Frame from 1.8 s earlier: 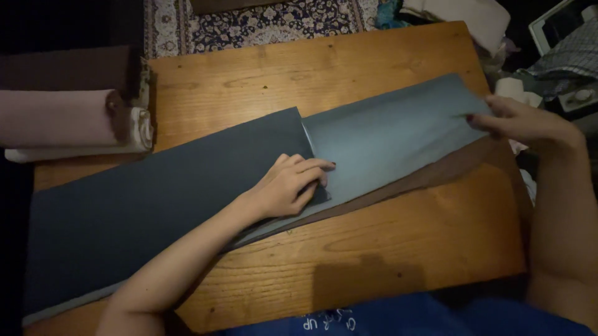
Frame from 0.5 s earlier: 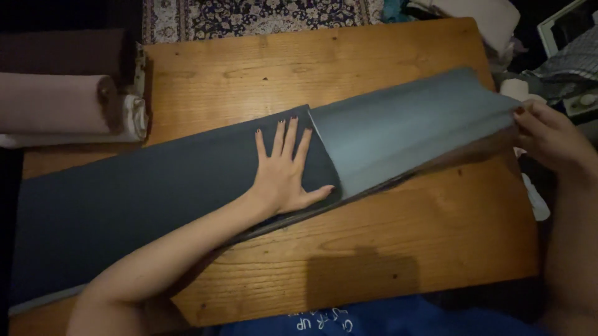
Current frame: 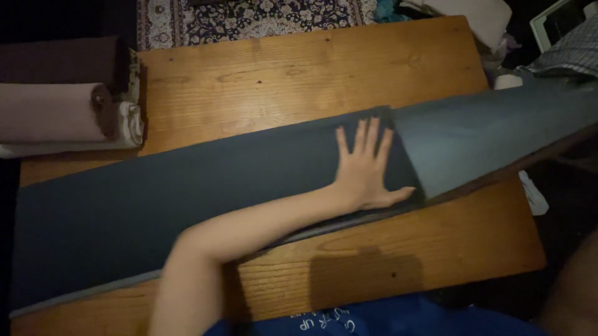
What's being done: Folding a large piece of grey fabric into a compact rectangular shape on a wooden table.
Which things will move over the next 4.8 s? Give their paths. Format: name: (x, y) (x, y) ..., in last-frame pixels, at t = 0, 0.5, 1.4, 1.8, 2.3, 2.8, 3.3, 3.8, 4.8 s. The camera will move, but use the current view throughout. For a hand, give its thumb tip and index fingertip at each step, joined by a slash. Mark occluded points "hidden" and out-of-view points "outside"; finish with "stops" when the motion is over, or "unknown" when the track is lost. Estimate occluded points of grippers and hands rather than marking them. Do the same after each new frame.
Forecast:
large dark grey fabric: (280, 182) (278, 182) (250, 191) (248, 192) (250, 191) (249, 202) (243, 198) stops
left hand: (409, 192)/(385, 129) (455, 192)/(435, 126) (367, 193)/(358, 146) (362, 206)/(353, 158) (350, 216)/(342, 172) (298, 217)/(256, 149) (324, 233)/(330, 202) (319, 242)/(316, 220) (300, 235)/(298, 215)

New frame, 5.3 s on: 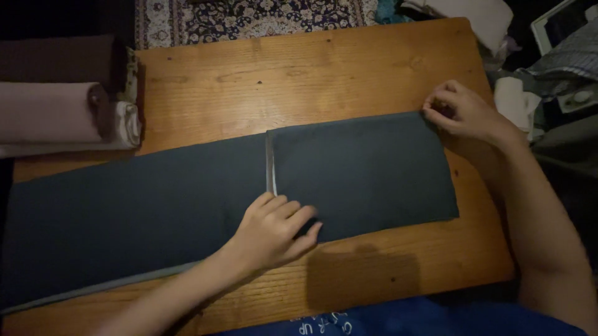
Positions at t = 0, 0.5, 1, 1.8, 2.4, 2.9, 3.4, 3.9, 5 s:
large dark grey fabric: (238, 196) (242, 190) (242, 187) (220, 201) (219, 204) (220, 208) (318, 205) (347, 155) (313, 139)
left hand: (317, 228)/(308, 215) (441, 205)/(453, 201) (458, 202)/(451, 196) (387, 227)/(380, 221) (274, 218)/(260, 170) (209, 223)/(164, 186) (352, 251)/(342, 191) (313, 157)/(336, 112) (292, 111)/(294, 89)
right hand: (428, 114)/(426, 109) (432, 112)/(431, 108) (434, 106)/(440, 99) (345, 125)/(347, 118) (320, 170)/(295, 148) (340, 167)/(317, 149) (396, 185)/(384, 156) (399, 171)/(418, 138) (348, 183)/(349, 141)

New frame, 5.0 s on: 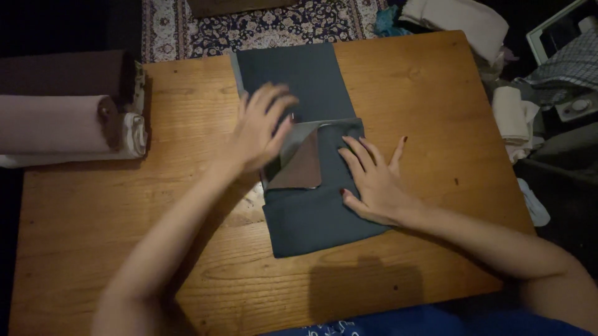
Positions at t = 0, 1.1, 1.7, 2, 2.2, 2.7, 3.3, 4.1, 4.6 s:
left hand: (290, 122)/(291, 102) (298, 226)/(310, 213) (298, 225)/(311, 202) (299, 214)/(299, 188) (293, 193)/(276, 168) (254, 156)/(244, 133) (267, 166)/(252, 133) (292, 151)/(292, 121) (284, 142)/(278, 129)

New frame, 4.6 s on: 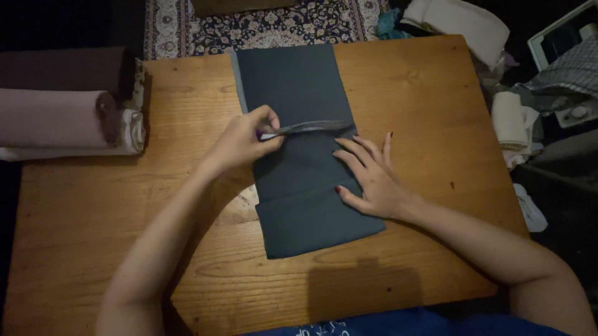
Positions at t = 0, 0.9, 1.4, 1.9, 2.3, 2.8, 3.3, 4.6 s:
large dark grey fabric: (305, 151) (303, 149) (301, 146) (302, 143) (302, 141) (304, 137) stops
left hand: (280, 141)/(275, 128) (254, 141)/(252, 120) (266, 202)/(265, 189) (272, 209)/(264, 188) (275, 208)/(265, 187) (246, 189)/(248, 185) (269, 223)/(264, 217) (280, 229)/(279, 214)
right hand: (338, 191)/(337, 154) (357, 136)/(356, 117) (359, 183)/(348, 172) (366, 176)/(361, 170) (373, 220)/(378, 213) (382, 211)/(384, 210) (383, 211)/(383, 207) (386, 210)/(376, 204)

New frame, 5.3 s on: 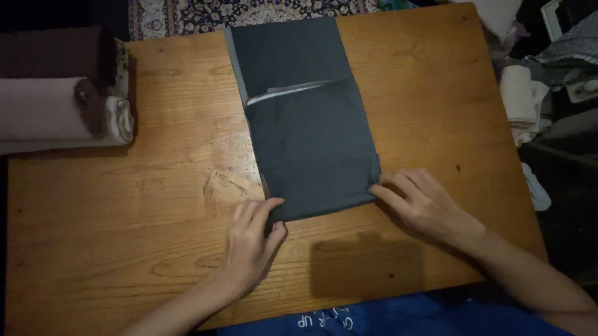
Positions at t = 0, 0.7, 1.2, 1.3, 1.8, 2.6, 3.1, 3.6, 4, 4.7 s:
left hand: (280, 223)/(278, 201) (270, 217)/(273, 212) (267, 192)/(266, 181) (268, 194)/(273, 185) (277, 199)/(280, 185) (289, 212)/(284, 194) (288, 215)/(282, 186) (279, 220)/(281, 196) (278, 205)/(271, 191) (275, 184)/(255, 173)
right hand: (386, 203)/(374, 187) (384, 211)/(379, 207) (383, 177)/(384, 170) (382, 175)/(379, 167) (371, 180)/(367, 169) (371, 189)/(356, 181) (368, 185)/(359, 172) (368, 203)/(359, 197) (374, 196)/(372, 186) (367, 170)/(372, 151)

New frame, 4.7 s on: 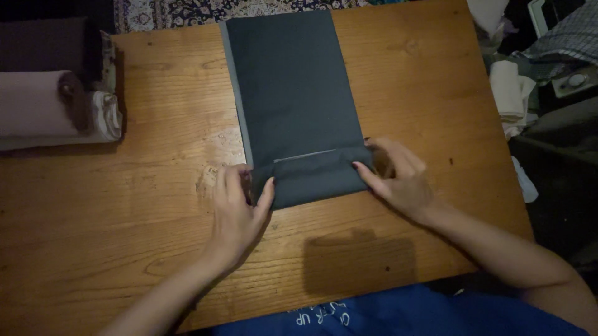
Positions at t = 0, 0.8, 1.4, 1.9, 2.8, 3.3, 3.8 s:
large dark grey fabric: (295, 112) (296, 111) (297, 112) (298, 111) (298, 112) (299, 127) (300, 126)
left hand: (269, 181)/(249, 170) (246, 203)/(249, 190) (254, 208)/(252, 195) (255, 207)/(250, 195) (266, 187)/(259, 194) (263, 209)/(255, 192) (273, 248)/(275, 204)
right hand: (361, 165)/(366, 146) (368, 199)/(373, 187) (370, 196)/(374, 189) (377, 192)/(378, 184) (368, 167)/(369, 166) (362, 192)/(365, 174) (369, 220)/(345, 195)

